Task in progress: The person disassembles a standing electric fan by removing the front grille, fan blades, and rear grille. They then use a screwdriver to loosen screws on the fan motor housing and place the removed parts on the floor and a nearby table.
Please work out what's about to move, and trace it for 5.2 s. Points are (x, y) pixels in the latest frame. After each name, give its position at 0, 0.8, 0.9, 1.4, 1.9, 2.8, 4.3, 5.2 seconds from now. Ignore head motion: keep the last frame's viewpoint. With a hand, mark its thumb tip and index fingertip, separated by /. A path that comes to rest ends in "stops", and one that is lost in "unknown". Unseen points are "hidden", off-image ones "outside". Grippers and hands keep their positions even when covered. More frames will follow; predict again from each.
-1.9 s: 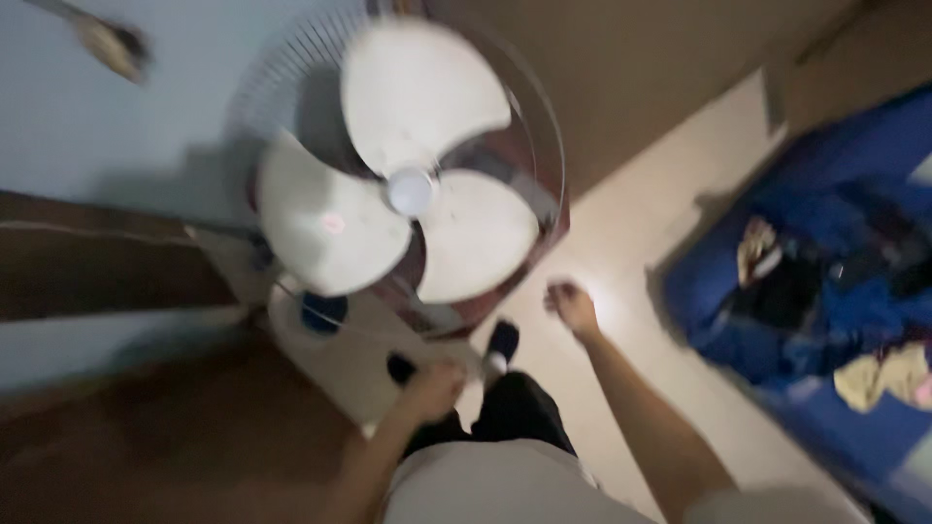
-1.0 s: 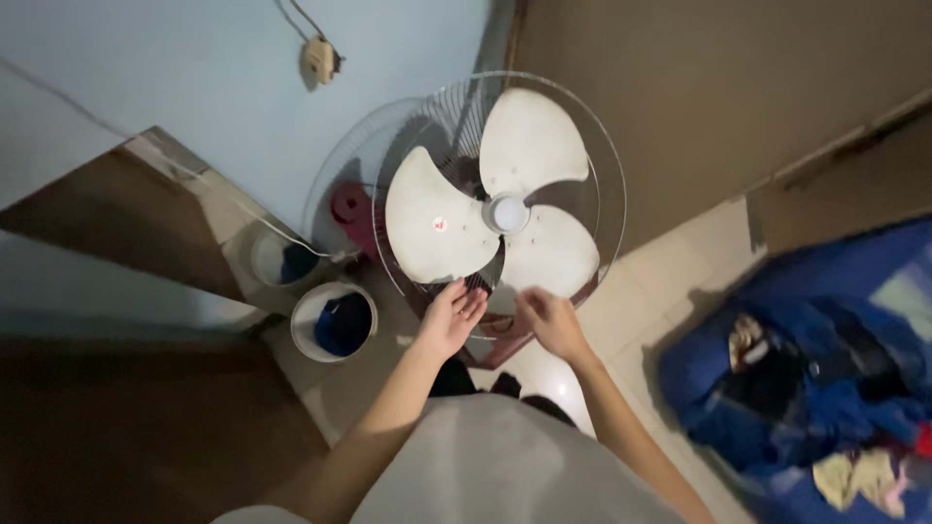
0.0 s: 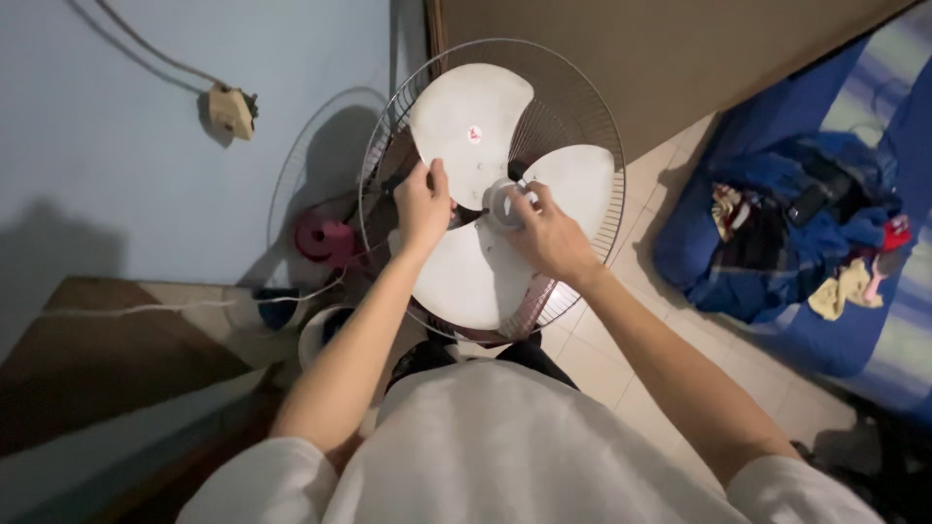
left hand: (445, 163)/(448, 173) (458, 167)/(455, 176) (458, 167)/(455, 176) (457, 165)/(454, 179) (460, 162)/(457, 177) stops
right hand: (511, 234)/(509, 188) (482, 224)/(503, 193) (481, 220)/(503, 191) (481, 218)/(504, 190) (485, 198)/(519, 189) (494, 208)/(524, 177) (493, 208)/(525, 176) (504, 234)/(501, 186)

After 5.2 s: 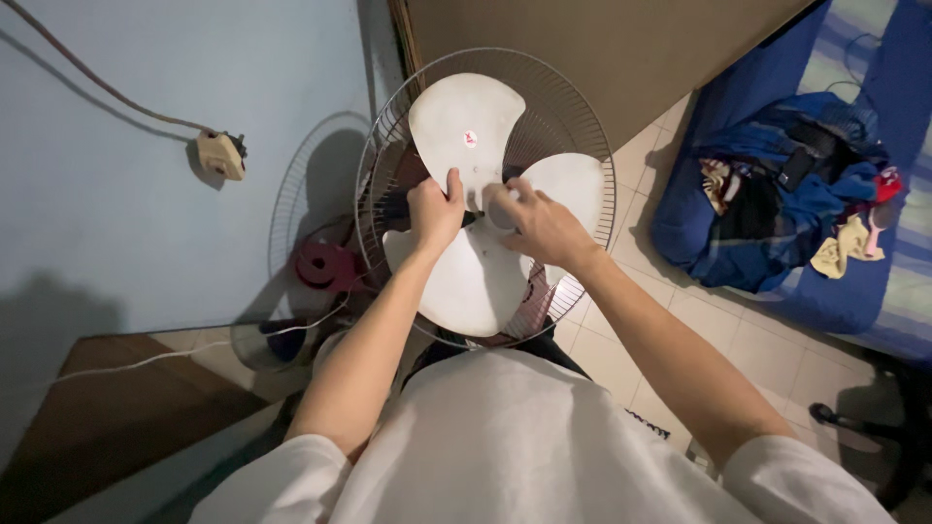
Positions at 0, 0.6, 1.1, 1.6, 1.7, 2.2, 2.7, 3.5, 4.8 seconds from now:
white three-blade fan propeller: (495, 205) (495, 201) (490, 200) (492, 203) (494, 205) (484, 209) (478, 229) (487, 223) (490, 222)
round pale blue blade cap: (502, 207) (504, 202) (499, 201) (499, 207) (501, 206) (491, 209) (485, 232) (495, 222) (497, 222)
left hand: (458, 169)/(453, 188) (456, 167)/(451, 181) (456, 158)/(448, 178) (460, 157)/(450, 179) (462, 159)/(450, 180) (443, 240)/(440, 247) (462, 308)/(480, 307) (468, 302)/(489, 301) (447, 280)/(461, 291)
right hand: (507, 239)/(498, 191) (490, 204)/(528, 182) (490, 223)/(515, 185) (501, 235)/(495, 188) (488, 224)/(512, 187) (485, 233)/(493, 180) (500, 253)/(469, 212) (495, 243)/(498, 197) (494, 247)/(500, 199)

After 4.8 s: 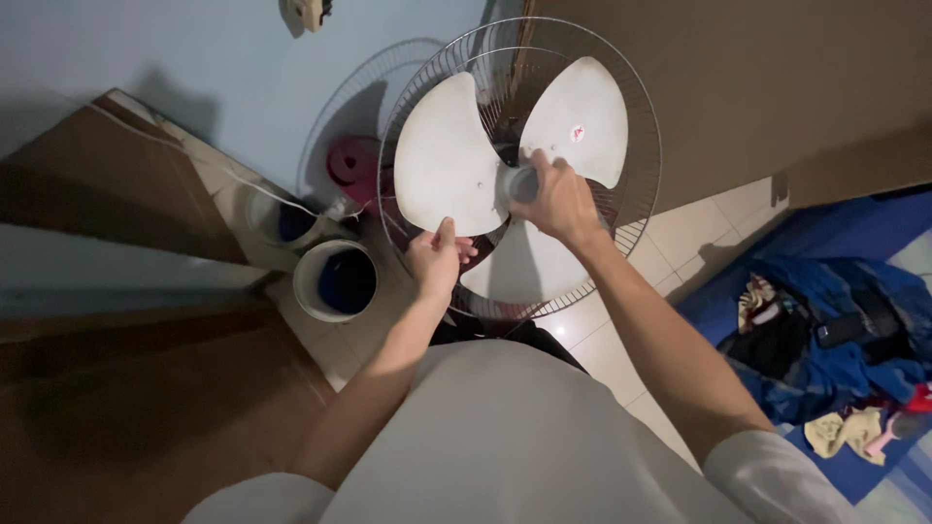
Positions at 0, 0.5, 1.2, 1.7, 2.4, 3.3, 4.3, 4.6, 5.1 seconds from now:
white three-blade fan propeller: (515, 183) (517, 185) (518, 185) (517, 191) (511, 191) (514, 193) (491, 151) stops
round pale blue blade cap: (523, 185) (524, 186) (526, 184) (526, 190) (524, 188) (532, 190) (562, 271) (587, 331) outside
left hand: (450, 220)/(458, 236) (447, 218)/(455, 236) (446, 217)/(455, 235) (444, 219)/(453, 236) (442, 220)/(452, 236) (444, 222)/(454, 238) (425, 254)/(431, 262) (502, 316)/(491, 328) (573, 447)/(569, 440)
right hand: (509, 207)/(536, 164) (517, 198)/(555, 162) (519, 197)/(548, 150) (535, 171)/(556, 195) (510, 191)/(550, 167) (524, 201)/(558, 184) (557, 290)/(576, 255) (571, 349)/(602, 312) outside

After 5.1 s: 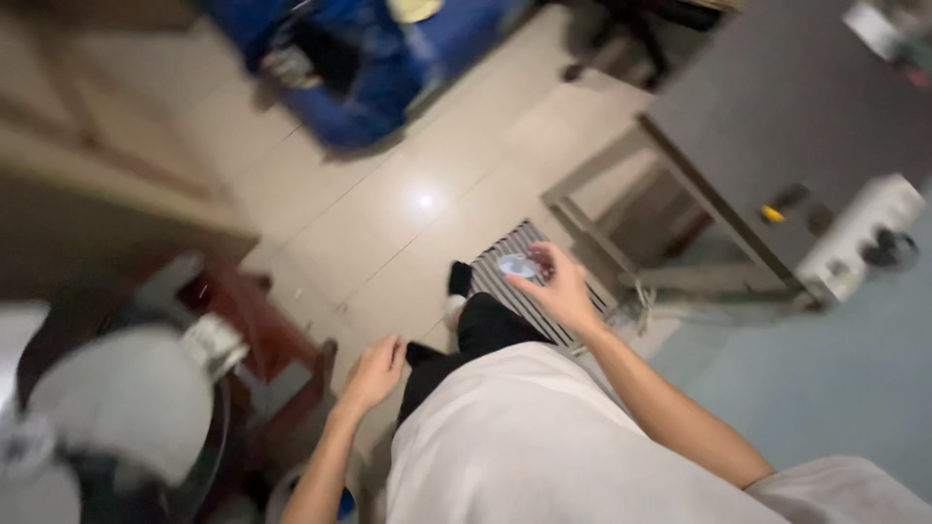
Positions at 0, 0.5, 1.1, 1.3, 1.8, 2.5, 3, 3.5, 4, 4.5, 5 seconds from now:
white three-blade fan propeller: (22, 444) (22, 444) (22, 444) (22, 444) (22, 444) (22, 444) (172, 369) (180, 379) (182, 377) (183, 311) (302, 246)
round pale blue blade cap: (520, 268) (686, 172) (687, 126) (677, 110) stops
left hand: (401, 346)/(398, 345) (509, 270)/(504, 271) (540, 243)/(533, 246) (538, 240)/(533, 248) (448, 306)/(447, 307) (337, 467)/(344, 456) outside outside outside/(203, 513) (181, 519)/(178, 498) (252, 419)/(263, 386)
right hand: (510, 276)/(530, 245) (672, 180)/(696, 166) (669, 146)/(708, 111) (668, 159)/(679, 146) (530, 233)/(540, 225) (310, 362)/(310, 350) (169, 366)/(183, 345) (174, 378)/(181, 381) (167, 372)/(178, 371) (194, 303)/(196, 304) (371, 183)/(366, 193)

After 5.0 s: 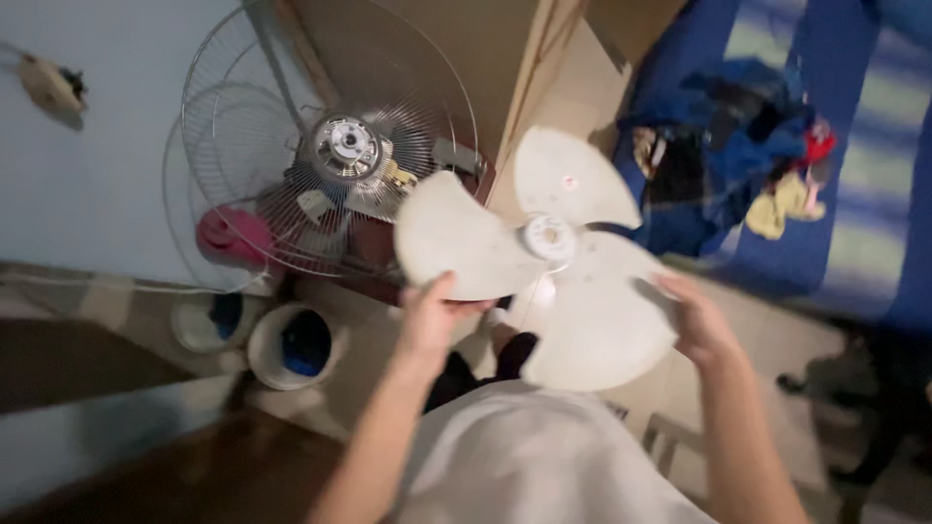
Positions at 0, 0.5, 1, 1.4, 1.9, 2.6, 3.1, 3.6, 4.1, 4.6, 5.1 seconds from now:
white three-blade fan propeller: (549, 237) (645, 260) (614, 260) (571, 263) (545, 265) (533, 278) (530, 275) (549, 262) stops
left hand: (452, 270)/(471, 266) (554, 289)/(563, 287) (545, 300)/(554, 302) (523, 299)/(525, 302) (510, 293)/(510, 300) (506, 322)/(503, 325) (503, 321)/(501, 329) (521, 349)/(521, 347) (522, 312)/(521, 318) (509, 339)/(509, 342) (468, 263)/(445, 222)
right hand: (660, 275)/(643, 272) (718, 329)/(704, 323) (669, 289)/(663, 291) (616, 293)/(612, 296) (587, 293)/(582, 294) (574, 309)/(575, 311) (571, 308)/(572, 306) (585, 301)/(579, 308) (594, 271)/(589, 278) (583, 285)/(580, 292) (523, 286)/(520, 289)

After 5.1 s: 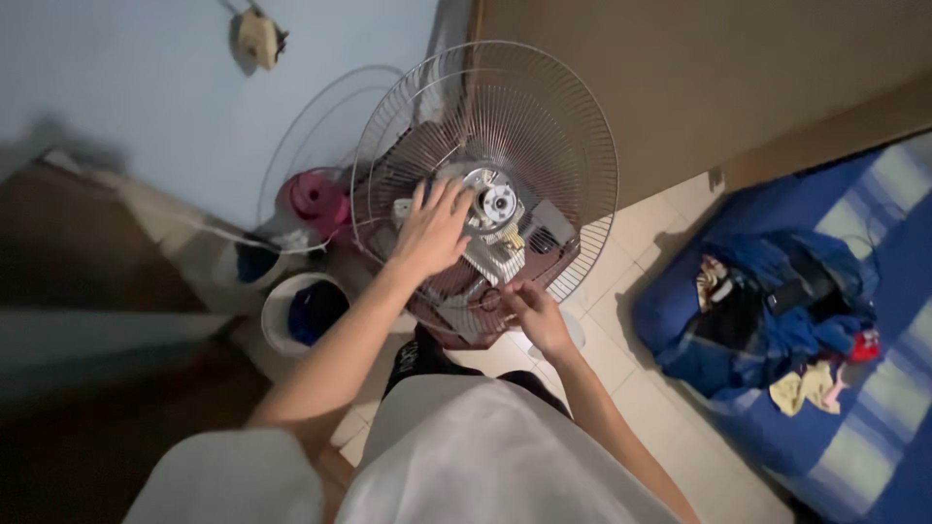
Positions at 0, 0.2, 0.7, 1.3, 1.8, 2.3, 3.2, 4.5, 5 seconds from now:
white grille lock nut: (498, 202) (498, 202) (498, 202) (479, 202) (477, 199) (477, 202) (547, 172) outside outside
left hand: (468, 240)/(467, 189) (462, 236)/(480, 160) (476, 231)/(493, 164) (472, 227)/(495, 164) (474, 229)/(496, 164) (476, 225)/(495, 162) (472, 221)/(491, 163) (584, 341)/(590, 311) outside
right hand: (507, 294)/(503, 297) (512, 296)/(507, 296) (511, 264)/(510, 263) (472, 230)/(494, 186) (473, 206)/(471, 197) (474, 226)/(491, 198) (539, 205)/(584, 179) outside outside

